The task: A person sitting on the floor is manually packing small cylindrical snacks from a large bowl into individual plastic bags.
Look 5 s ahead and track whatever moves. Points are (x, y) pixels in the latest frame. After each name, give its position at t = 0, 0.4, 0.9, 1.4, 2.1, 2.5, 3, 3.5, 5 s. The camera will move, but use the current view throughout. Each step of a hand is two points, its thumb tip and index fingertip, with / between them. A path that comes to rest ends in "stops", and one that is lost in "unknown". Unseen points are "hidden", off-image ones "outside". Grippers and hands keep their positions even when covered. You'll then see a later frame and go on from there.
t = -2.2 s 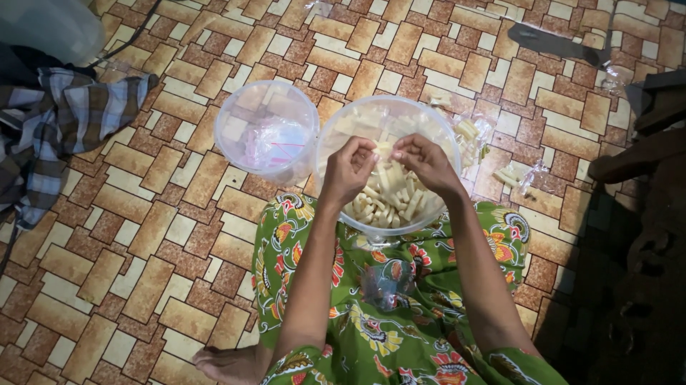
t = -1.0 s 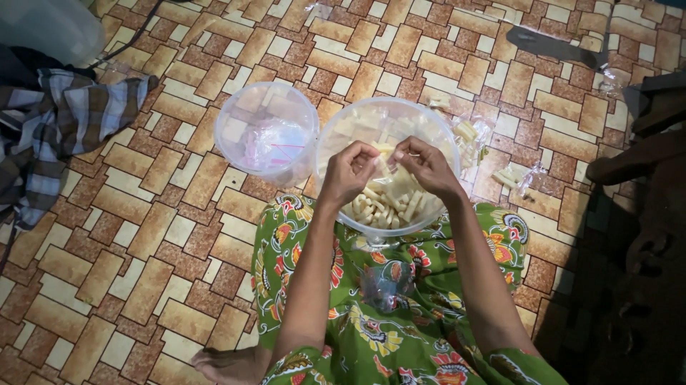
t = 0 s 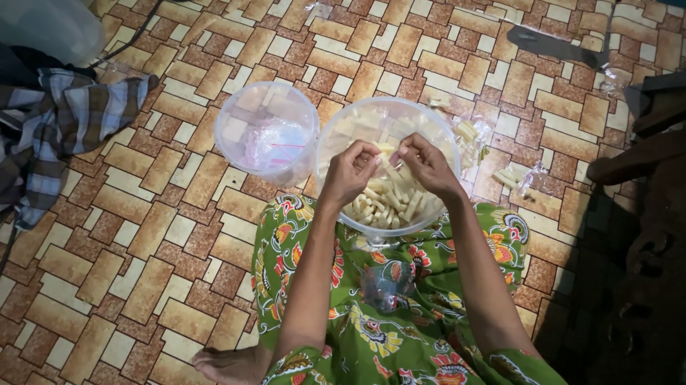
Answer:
small clear plastic bag of snack sticks: (391, 169) (393, 169) (398, 164) (401, 161) (397, 164) (393, 164) (394, 162) (398, 158) (399, 151)
left hand: (377, 160)/(378, 152) (379, 160)/(382, 152) (382, 165)/(379, 154) (388, 170)/(384, 168) (381, 164)/(379, 159) (375, 163)/(377, 156) (378, 163)/(378, 157) (379, 165)/(380, 163) (377, 166)/(380, 157)
right hand: (399, 146)/(395, 148) (399, 146)/(395, 148) (411, 138)/(405, 137) (418, 133)/(412, 133) (412, 138)/(406, 139) (405, 145)/(404, 144) (411, 140)/(409, 140) (419, 134)/(415, 136) (426, 130)/(422, 133)

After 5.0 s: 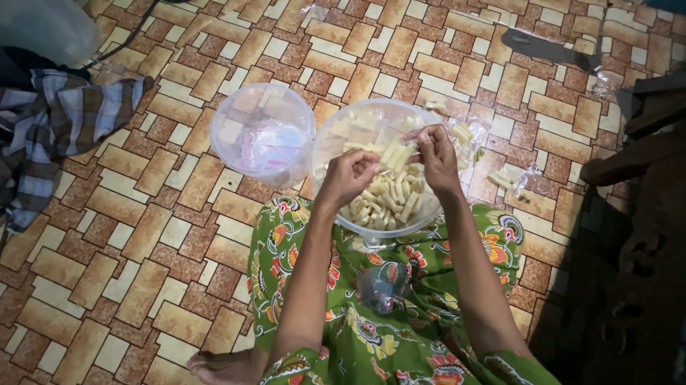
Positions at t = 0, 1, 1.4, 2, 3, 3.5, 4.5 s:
left hand: (374, 167)/(378, 158) (370, 156)/(370, 165) (372, 156)/(371, 167) (369, 156)/(368, 161) (375, 162)/(373, 162) (374, 157)/(373, 167) (368, 154)/(367, 161)

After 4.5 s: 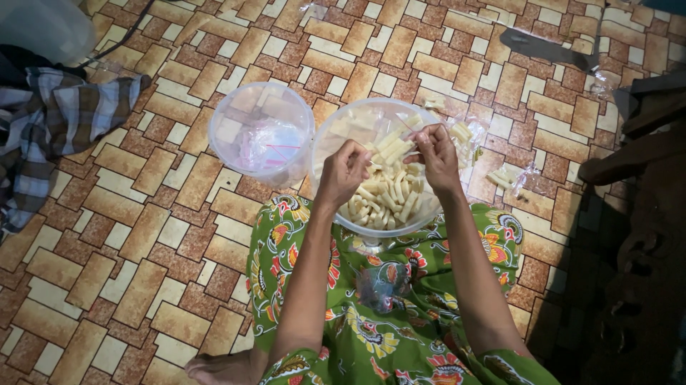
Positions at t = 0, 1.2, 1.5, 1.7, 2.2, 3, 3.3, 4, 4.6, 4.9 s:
small clear plastic bag of snack sticks: (392, 148) (391, 149) (391, 149) (391, 149) (391, 151) (383, 168) (386, 175) (390, 180) stops
left hand: (368, 154)/(367, 160) (373, 159)/(374, 162) (375, 164)/(372, 163) (374, 163)/(370, 158) (381, 166)/(379, 163) (380, 166)/(375, 141) (378, 166)/(378, 153) (381, 173)/(381, 161) stops
right hand: (421, 133)/(420, 135) (417, 135)/(416, 135) (417, 135)/(416, 135) (416, 136)/(416, 136) (416, 135)/(416, 135) (393, 158)/(394, 156) (391, 161)/(392, 159) stops

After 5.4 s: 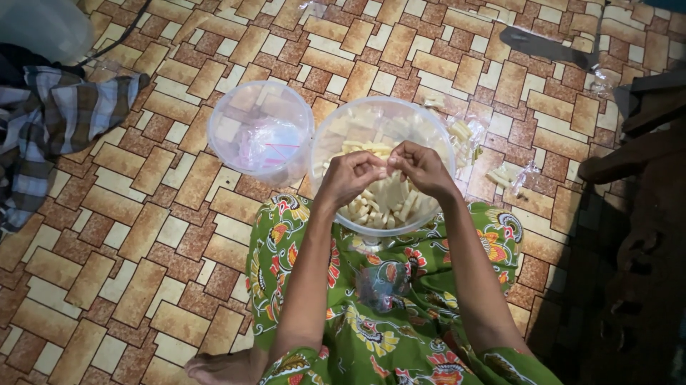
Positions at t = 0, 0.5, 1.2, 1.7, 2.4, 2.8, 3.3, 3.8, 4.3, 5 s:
small clear plastic bag of snack sticks: (390, 183) (389, 183) (384, 183) (380, 184) (382, 186) (381, 186) (380, 184) (370, 187) (369, 188) (379, 183)
left hand: (383, 176)/(384, 166) (383, 175)/(384, 166) (379, 171)/(380, 167) (378, 168)/(380, 163) (382, 179)/(382, 172) (379, 173)/(381, 167) (376, 167)/(375, 165) stops
right hand: (391, 160)/(390, 160) (392, 159)/(391, 160) (388, 161)/(387, 159) (386, 171)/(386, 161) (387, 167)/(386, 165) (387, 168)/(386, 164) (387, 167)/(388, 161) (384, 177)/(381, 168) (382, 176)/(385, 170) (386, 167)/(386, 158)

